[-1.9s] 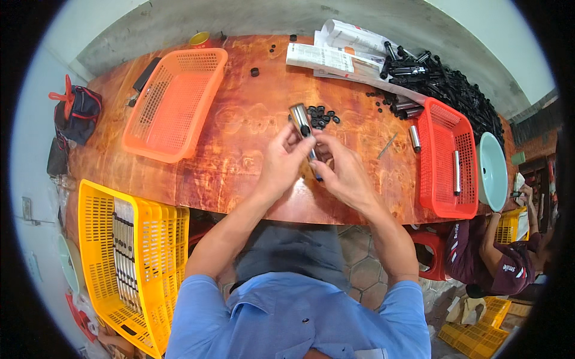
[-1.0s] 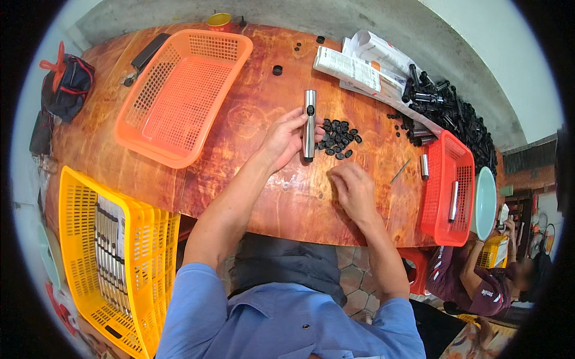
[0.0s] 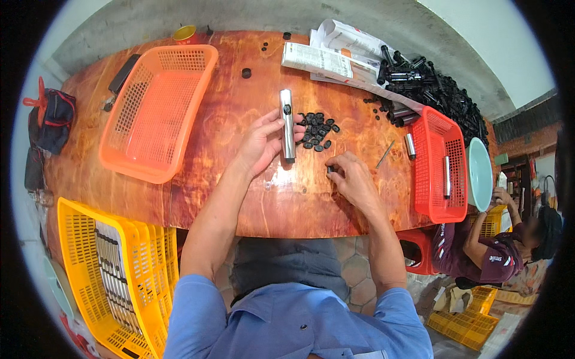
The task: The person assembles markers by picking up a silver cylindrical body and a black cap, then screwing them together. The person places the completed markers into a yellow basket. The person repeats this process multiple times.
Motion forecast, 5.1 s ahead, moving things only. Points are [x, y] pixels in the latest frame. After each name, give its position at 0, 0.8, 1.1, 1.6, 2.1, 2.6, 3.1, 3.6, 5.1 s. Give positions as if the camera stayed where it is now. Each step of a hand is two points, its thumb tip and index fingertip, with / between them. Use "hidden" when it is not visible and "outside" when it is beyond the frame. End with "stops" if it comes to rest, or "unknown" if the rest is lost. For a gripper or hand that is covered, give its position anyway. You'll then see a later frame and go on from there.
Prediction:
silver cylindrical marker body: [287, 126] [301, 142] [308, 149] [297, 155] [279, 142] [295, 162] [315, 170] [317, 181] [323, 191]
small black oval cap: [330, 169] [326, 143] [315, 135] hidden hidden hidden hidden hidden hidden
left hand: [281, 118]/[291, 110] [299, 132]/[307, 117] [308, 143]/[316, 124] [307, 135]/[318, 131] [285, 117]/[299, 124] [308, 147]/[312, 147] [311, 180]/[323, 160] [314, 189]/[325, 172] [314, 202]/[323, 187]
right hand: [332, 173]/[332, 162] [329, 151]/[334, 140] [318, 143]/[323, 131] [313, 152]/[318, 138] [322, 164]/[324, 156] [330, 152]/[327, 147] [336, 161]/[330, 161] [339, 180]/[335, 174] [331, 162]/[347, 144]

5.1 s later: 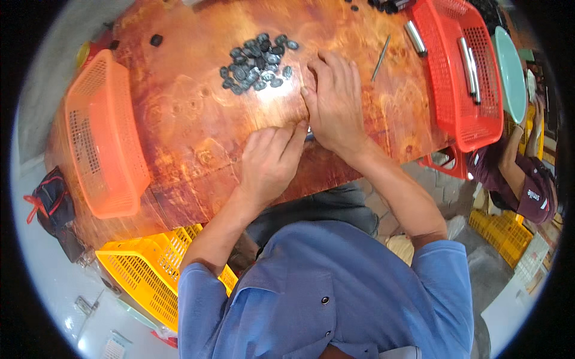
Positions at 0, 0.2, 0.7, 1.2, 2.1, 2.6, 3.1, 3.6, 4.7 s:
silver cylindrical marker body: [307, 134] [306, 132] [254, 187] [138, 274] [170, 252] [169, 253] [169, 250] hidden hidden
left hand: [301, 150]/[303, 132] [303, 142]/[300, 122] [259, 210]/[250, 187] [140, 279]/[135, 282] [175, 259]/[172, 261] [171, 275]/[166, 276] [178, 252]/[165, 253] [132, 284]/[121, 287] [190, 68]/[186, 56]
right hand: [306, 94]/[317, 64] [313, 85]/[323, 61] [343, 62]/[346, 49] [335, 55]/[341, 42] [336, 59]/[345, 42] [336, 60]/[344, 43] [336, 60]/[342, 42] [339, 108]/[340, 93] [456, 78]/[459, 70]

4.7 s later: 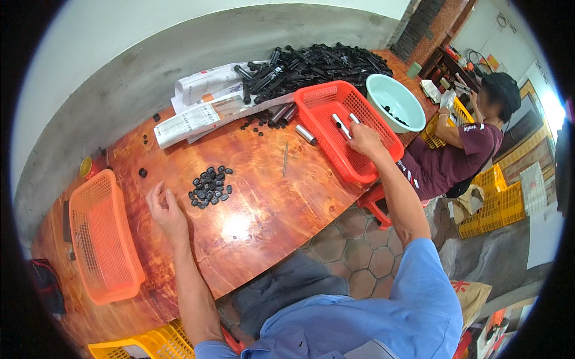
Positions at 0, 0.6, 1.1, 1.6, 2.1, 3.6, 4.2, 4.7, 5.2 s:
silver cylindrical marker body: [342, 128] [298, 126] [217, 193] [225, 199] [209, 193] [220, 198] [223, 200] [221, 208] [225, 213]
small black oval cap: hidden hidden hidden hidden [230, 187] [244, 185] [215, 189] [224, 193] [233, 196]
left hand: [167, 191]/[164, 183] [194, 195]/[193, 183] [213, 194]/[210, 180] [220, 193]/[213, 176] [203, 189]/[201, 177] [213, 191]/[213, 176] [214, 189]/[217, 172] [213, 190]/[226, 184] [220, 189]/[232, 199]
right hand: [353, 139]/[353, 132] [303, 149]/[312, 138] [231, 214]/[232, 200] [233, 215]/[235, 201] [245, 186]/[244, 179] [248, 185]/[246, 175] [225, 191]/[219, 182] [231, 184]/[226, 171] [225, 182]/[223, 174]

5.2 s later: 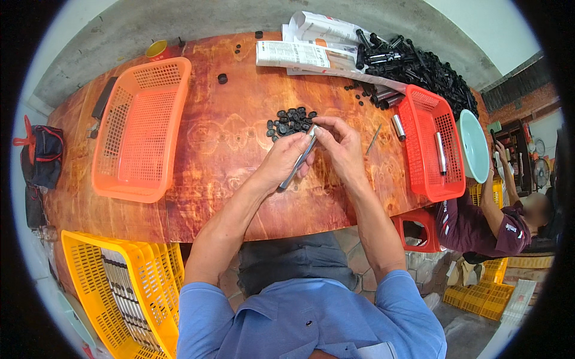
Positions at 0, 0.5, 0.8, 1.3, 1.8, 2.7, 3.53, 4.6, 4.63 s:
silver cylindrical marker body: [298, 159] [314, 164] [323, 161] [321, 167] [317, 174] [317, 173] [318, 175] [321, 161] [322, 165]
small black oval cap: [318, 147] [323, 154] [325, 163] [322, 170] [319, 176] hidden hidden hidden hidden
left hand: [307, 134]/[312, 150] [322, 154]/[325, 156] [319, 166]/[316, 165] [320, 170]/[312, 183] [318, 180]/[314, 175] [307, 181]/[315, 161] [311, 183]/[318, 168] [319, 174]/[315, 156] [326, 174]/[322, 157]
right hand: [317, 129]/[315, 120] [338, 143]/[335, 130] [341, 154]/[336, 142] [327, 166]/[324, 156] [327, 168]/[322, 159] [332, 175]/[330, 166] [330, 155]/[333, 146] [335, 134]/[338, 125] [340, 134]/[342, 125]

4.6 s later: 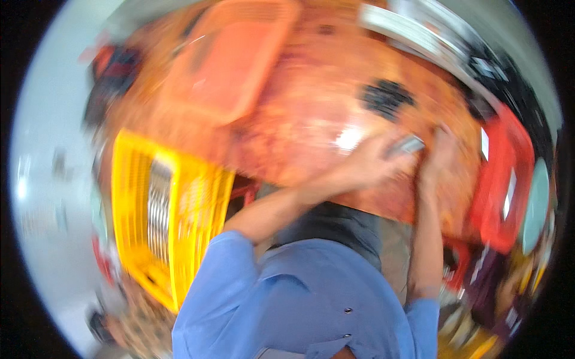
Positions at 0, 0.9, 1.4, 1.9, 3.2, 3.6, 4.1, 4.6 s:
silver cylindrical marker body: [400, 148] [161, 190] [183, 195] [182, 195] hidden [179, 189] hidden hidden
left hand: [401, 159]/[402, 141] [167, 187]/[158, 190] [184, 201]/[180, 201] [186, 201]/[178, 202] unknown
right hand: [427, 125]/[431, 117] [431, 117]/[436, 113] [428, 121]/[433, 115] [426, 124]/[433, 118] [428, 124]/[435, 119] [428, 124]/[429, 121] [449, 167]/[449, 160] [484, 210]/[486, 205]

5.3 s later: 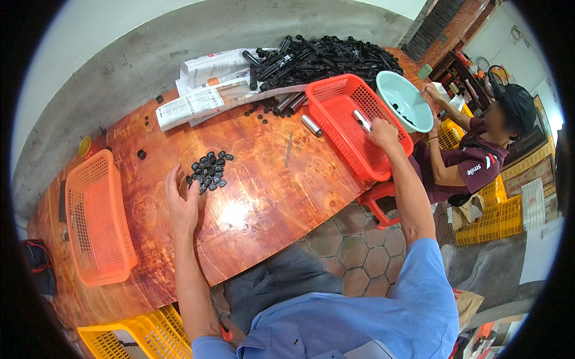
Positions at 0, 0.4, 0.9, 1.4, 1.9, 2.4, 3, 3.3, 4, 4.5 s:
silver cylindrical marker body: [366, 125] [367, 108] [208, 188] [194, 187] [208, 189] [216, 190] [220, 191] [223, 192] [215, 202] [217, 208]
small black oval cap: hidden hidden [229, 157] [232, 155] [240, 166] [246, 169] [230, 171] [212, 182] [212, 188] hidden
left hand: [196, 182]/[180, 165] [194, 181]/[181, 167] [198, 185]/[199, 170] [184, 180]/[190, 171] [201, 182]/[206, 171] [211, 186]/[213, 170] [218, 189]/[216, 169] [222, 189]/[218, 168] [211, 186]/[220, 179] [210, 186]/[224, 193]
right hand: [372, 131]/[375, 127] [367, 121]/[372, 115] [214, 201]/[215, 186] [237, 156]/[238, 149] [248, 162]/[244, 157] [252, 171]/[250, 162] [239, 174]/[238, 164] [225, 184]/[219, 173] [223, 191]/[218, 177] [215, 181]/[215, 172]

